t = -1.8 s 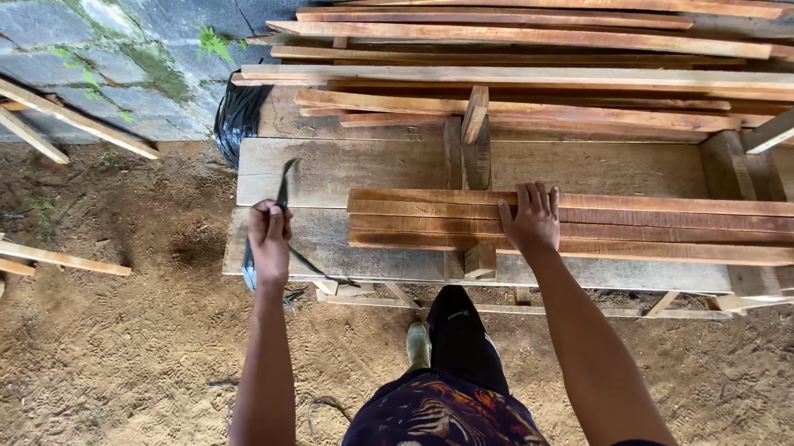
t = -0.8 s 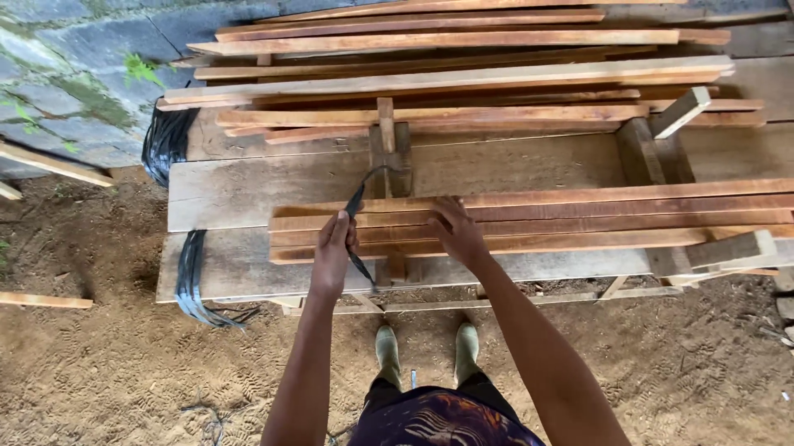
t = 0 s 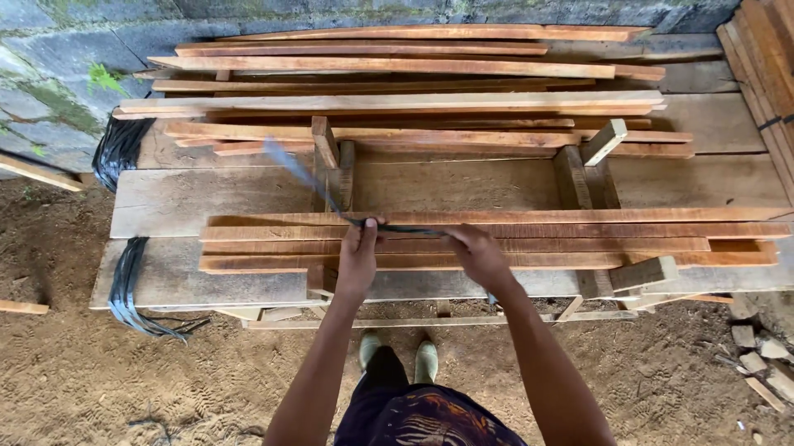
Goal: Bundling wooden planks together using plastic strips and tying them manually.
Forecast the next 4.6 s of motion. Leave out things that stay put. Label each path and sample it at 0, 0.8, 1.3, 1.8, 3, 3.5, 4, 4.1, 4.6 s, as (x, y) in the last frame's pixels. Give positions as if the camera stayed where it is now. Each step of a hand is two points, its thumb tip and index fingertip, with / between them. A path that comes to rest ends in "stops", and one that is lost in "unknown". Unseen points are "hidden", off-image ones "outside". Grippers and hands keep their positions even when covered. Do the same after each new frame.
black plastic strip: (382, 227) (380, 206) (421, 197) (410, 215) (401, 230) (396, 210) (392, 214) stops
left hand: (371, 221)/(384, 224) (361, 201)/(371, 197) (404, 291)/(408, 294) (414, 282)/(407, 287) (383, 285)/(396, 282) (388, 278)/(396, 271) (385, 239)/(385, 252) stops
right hand: (446, 242)/(440, 234) (421, 219)/(415, 212) (425, 200)/(419, 197) (414, 216)/(413, 222) (407, 233)/(401, 229) (417, 221)/(414, 215) (400, 196)/(410, 190) (401, 191)/(411, 184) (391, 183)/(391, 188)

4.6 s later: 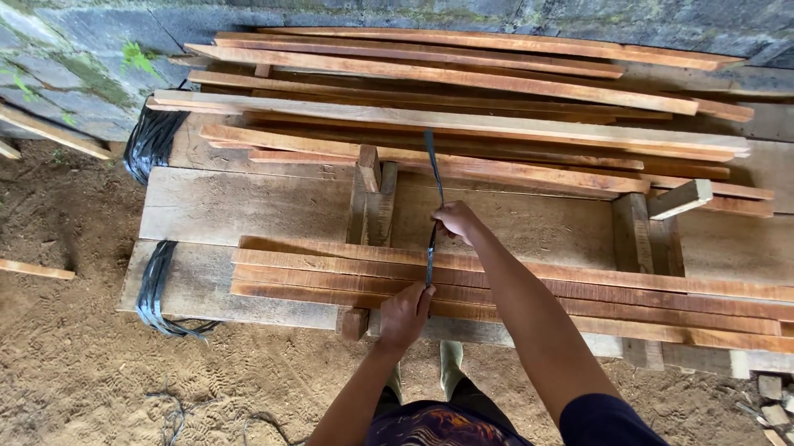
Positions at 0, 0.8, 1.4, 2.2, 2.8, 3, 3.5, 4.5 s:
black plastic strip: (431, 254) (425, 314) (423, 300) (426, 291) (424, 295) (426, 295) (424, 294) (424, 289)
left hand: (432, 289)/(426, 295) (422, 288)/(417, 295) (428, 267)/(419, 278) (438, 251)/(429, 254) (444, 262)/(439, 250) (444, 266)/(433, 257) (432, 263)/(434, 269) (425, 248)/(423, 255)
right hand: (434, 216)/(433, 220) (436, 247)/(435, 249) (444, 252)/(439, 255) (442, 241)/(444, 231) (442, 247)/(438, 259) (445, 242)/(443, 252) (452, 274)/(446, 265) (444, 256)/(444, 248)

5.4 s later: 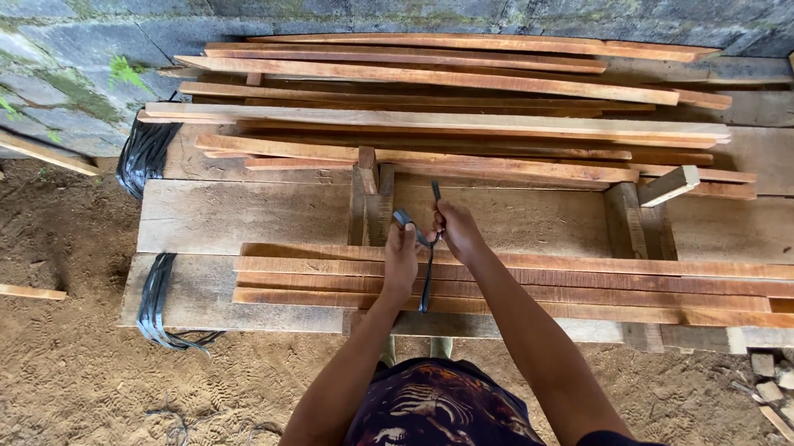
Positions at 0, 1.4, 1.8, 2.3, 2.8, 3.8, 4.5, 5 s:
left hand: (409, 223)/(418, 227) (396, 247)/(410, 254) (398, 254)/(412, 255) (400, 253)/(403, 251) (413, 274)/(405, 266) (404, 263)/(404, 249) (399, 251)/(406, 252) (405, 274)/(416, 272)
right hand: (441, 200)/(432, 209) (410, 203)/(418, 213) (402, 212)/(414, 222) (411, 211)/(420, 222) (417, 230)/(417, 238) (406, 222)/(420, 225) (416, 213)/(419, 224) (403, 225)/(413, 232)

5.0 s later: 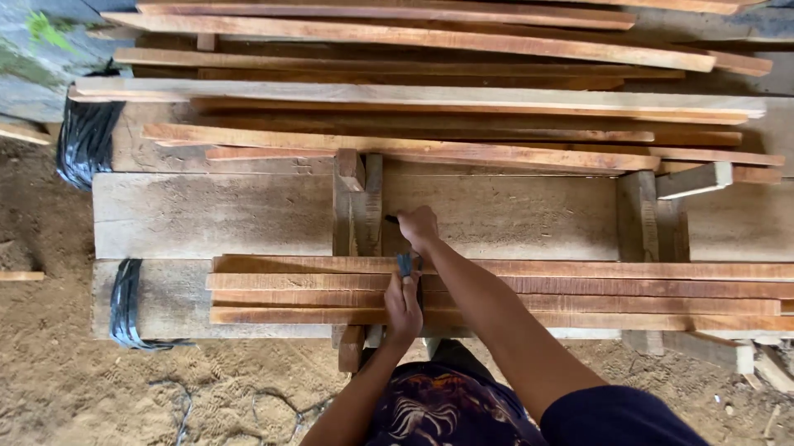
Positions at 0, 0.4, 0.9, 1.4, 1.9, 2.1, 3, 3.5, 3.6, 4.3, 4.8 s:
left hand: (404, 279)/(416, 274) (405, 276)/(422, 284) (402, 278)/(404, 267) (416, 278)/(429, 279) (409, 259)/(410, 261) (404, 238)/(399, 233) (423, 248)/(422, 249) (422, 236)/(427, 245) (423, 239)/(427, 241) (432, 261)/(429, 252) (429, 256)/(427, 252)
right hand: (400, 214)/(411, 220) (404, 212)/(411, 218) (414, 207)/(413, 222) (402, 218)/(408, 227) (430, 203)/(431, 215) (439, 236)/(438, 246) (424, 282)/(419, 261) (434, 293)/(428, 273) (443, 282)/(432, 273) (424, 244)/(422, 229) (437, 275)/(440, 258)

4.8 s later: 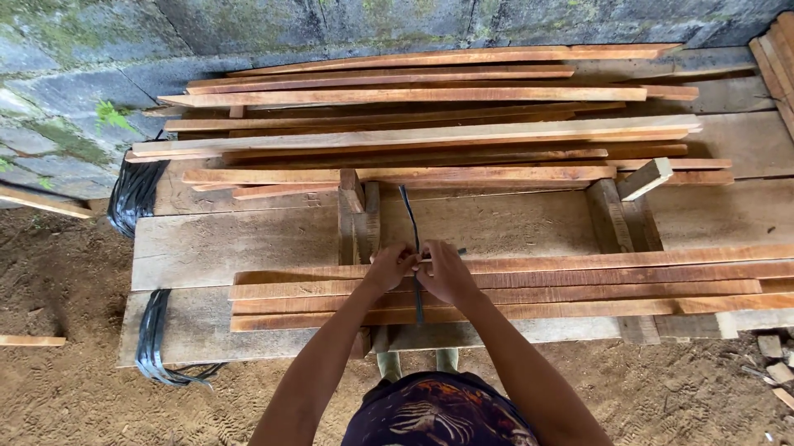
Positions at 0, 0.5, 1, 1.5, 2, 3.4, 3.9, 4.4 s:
left hand: (418, 259)/(417, 257) (421, 255)/(415, 254) (413, 263)/(405, 251) (412, 260)/(401, 251) (408, 260)/(398, 253) (412, 262)/(402, 276) stops
right hand: (423, 267)/(424, 250) (421, 262)/(416, 249) (418, 265)/(416, 256) (420, 259)/(419, 255) (419, 252)/(424, 256) (408, 238)/(413, 228) (407, 233)/(405, 222) (415, 240)/(423, 239)

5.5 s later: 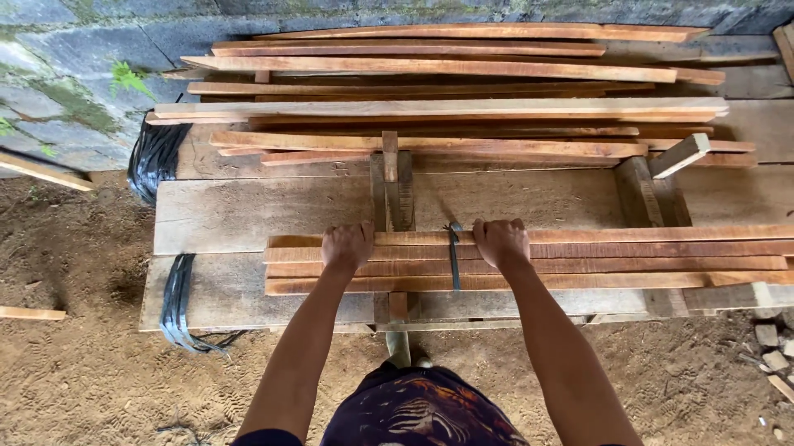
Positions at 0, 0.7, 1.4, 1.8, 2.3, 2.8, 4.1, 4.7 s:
black plastic strip: hidden hidden hidden hidden hidden hidden (279, 320) (452, 326)
left hand: (367, 224)/(362, 246) (372, 259)/(361, 234) (381, 276)/(370, 240) (366, 279)/(367, 254) (198, 284)/(197, 279) (200, 295)/(184, 291) (275, 316)/(278, 312) (462, 331)/(453, 327)
right hand: (474, 225)/(485, 245) (468, 244)/(482, 218) (454, 253)/(486, 224) (458, 256)/(486, 224) (453, 257)/(485, 227) (448, 264)/(483, 230) (445, 275)/(476, 229) (488, 343)/(475, 306)

